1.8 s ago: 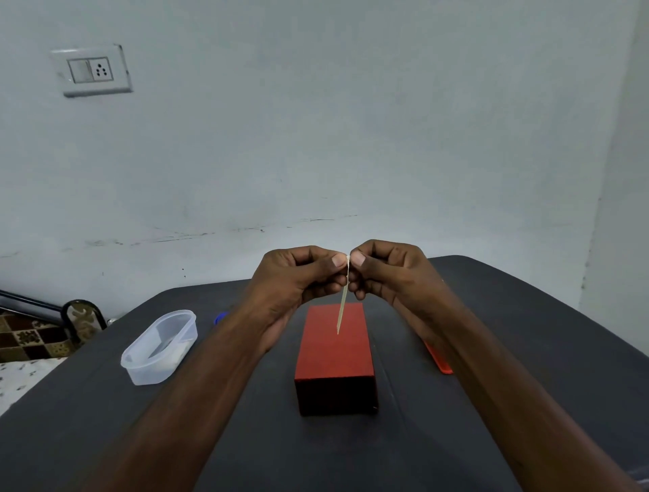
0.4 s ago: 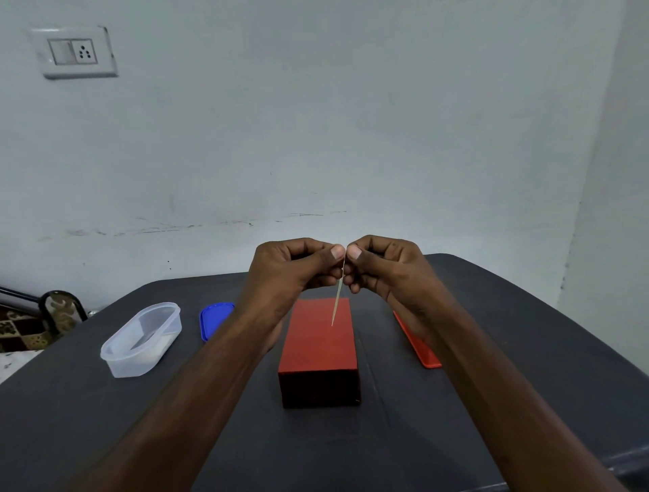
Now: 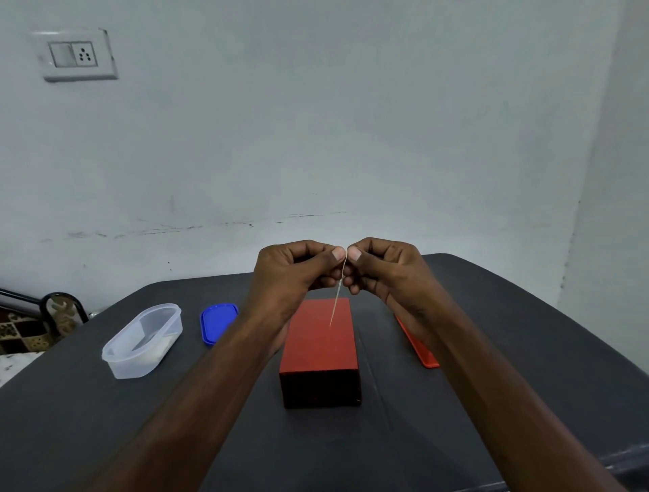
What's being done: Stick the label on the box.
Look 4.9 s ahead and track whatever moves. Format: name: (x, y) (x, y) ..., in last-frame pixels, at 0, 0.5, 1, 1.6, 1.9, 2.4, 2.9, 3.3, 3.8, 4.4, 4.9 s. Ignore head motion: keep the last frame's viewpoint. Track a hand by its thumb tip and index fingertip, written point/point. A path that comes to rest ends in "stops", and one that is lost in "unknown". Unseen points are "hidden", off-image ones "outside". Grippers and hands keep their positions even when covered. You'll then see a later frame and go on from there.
white printed label: (338, 291) (337, 290) (336, 290) (347, 298) (341, 303) (336, 269) (334, 288) (310, 310) (292, 304) (312, 286) (317, 297)
yellow backing paper: (337, 294) (336, 293) (335, 293) (321, 285) (315, 281) (305, 275) (242, 369) (250, 368) stops
left hand: (339, 252)/(340, 259) (341, 252)/(340, 259) (340, 252)/(339, 259) (339, 254)/(339, 264) (333, 260)/(336, 274) (279, 267)/(285, 274) (245, 342)/(243, 357) (285, 316)/(287, 307) (290, 292)/(291, 292) (296, 276)/(298, 284) (304, 299)/(297, 298)
right hand: (351, 252)/(346, 266) (353, 250)/(345, 266) (352, 250)/(344, 265) (349, 255)/(346, 269) (348, 264)/(345, 275) (361, 272)/(354, 280) (360, 272)/(354, 279) (333, 282)/(328, 294) (324, 275)/(330, 284) (334, 289)/(336, 298) (335, 295)/(342, 300)

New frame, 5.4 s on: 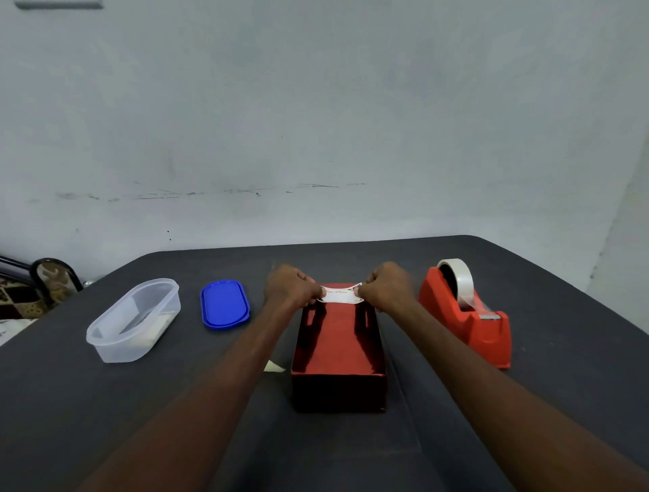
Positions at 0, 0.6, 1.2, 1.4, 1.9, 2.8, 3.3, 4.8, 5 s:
blue oval lid: (224, 304) (224, 304) (223, 300) (222, 303) (201, 288) (138, 306) (148, 308) (139, 279) (136, 278)
clear plastic container: (134, 322) (134, 322) (134, 322) (134, 322) (134, 322) (125, 344) (128, 346) (122, 304) (121, 303)
left hand: (323, 295)/(316, 295) (340, 300)/(339, 287) (237, 312)/(234, 300) (245, 325)/(238, 310) (175, 277)/(178, 291) (98, 322)/(90, 327) (104, 330)/(101, 329) (106, 280)/(99, 291) (93, 269)/(96, 284)
right hand: (361, 293)/(367, 298) (355, 305)/(347, 302) (311, 300)/(316, 297) (270, 301)/(276, 296) (225, 299)/(233, 297) (145, 318)/(159, 313) (145, 323)/(166, 314) (127, 279)/(143, 283) (131, 277)/(149, 283)

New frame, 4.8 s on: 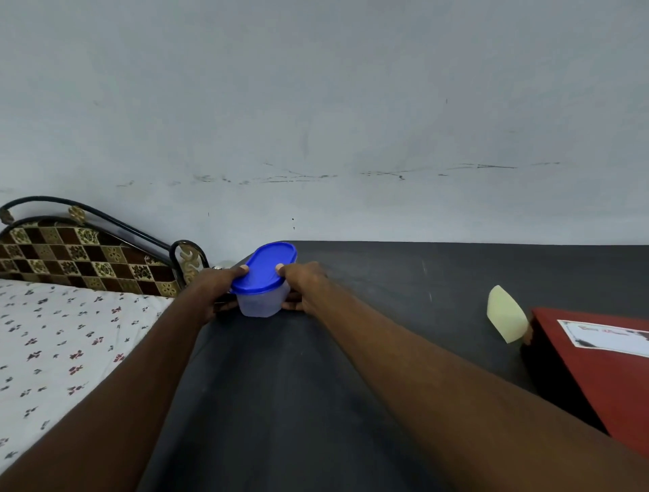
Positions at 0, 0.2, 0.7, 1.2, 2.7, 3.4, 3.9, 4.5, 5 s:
red box: (600, 377) (600, 377) (600, 377) (600, 377) (600, 377) (600, 377) (600, 377) (643, 437) (622, 385)
clear plastic container: (263, 298) (263, 297) (276, 290) stops
left hand: (249, 268)/(240, 279) (238, 255)/(239, 272) (350, 218)/(344, 237) outside outside outside outside (625, 387)/(593, 356) (599, 331)/(570, 308)
right hand: (272, 270)/(284, 276) (278, 268)/(290, 276) (413, 242)/(418, 253) outside outside outside outside outside outside/(636, 325)

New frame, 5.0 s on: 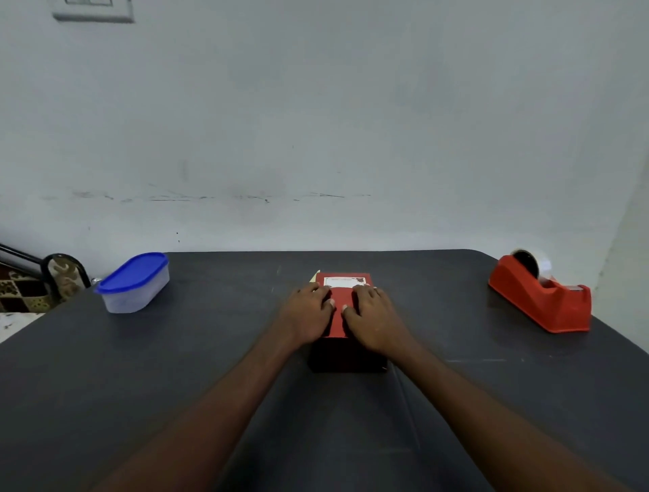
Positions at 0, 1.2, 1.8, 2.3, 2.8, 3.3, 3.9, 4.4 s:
yellow backing paper: (314, 276) (303, 259) (289, 271) (280, 207) (268, 110) (350, 39) outside outside
red box: (346, 325) (334, 262) stops
left hand: (331, 295)/(329, 285) (298, 267)/(300, 253) (288, 273)/(285, 277) (274, 204)/(275, 204) (271, 107)/(269, 113) (350, 19)/(348, 22) outside outside
right hand: (346, 303)/(353, 291) (324, 249)/(333, 237) (303, 251)/(307, 242) (282, 206)/(275, 201) (277, 109)/(276, 102) (354, 29)/(361, 39) outside outside

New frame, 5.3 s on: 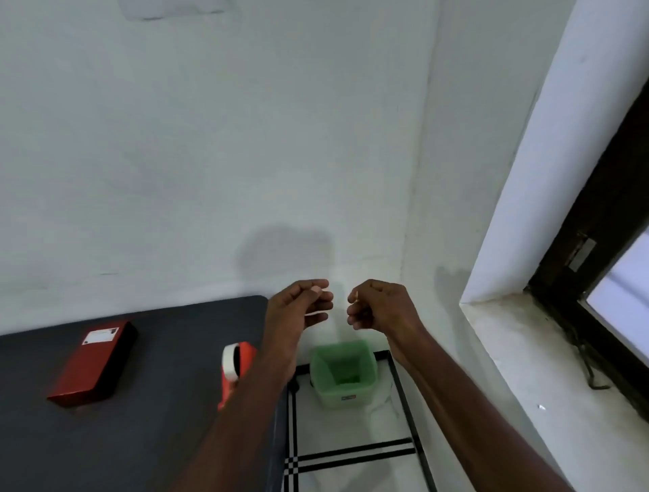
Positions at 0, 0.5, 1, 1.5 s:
yellow backing paper: (357, 297) (394, 323) (375, 350) (361, 358)
left hand: (315, 292)/(326, 287) (361, 319)/(369, 321) (347, 335)/(356, 344) (344, 345)/(346, 353)
right hand: (361, 299)/(350, 305) (393, 315)/(383, 320) (374, 350)/(369, 353) (361, 349)/(362, 351)

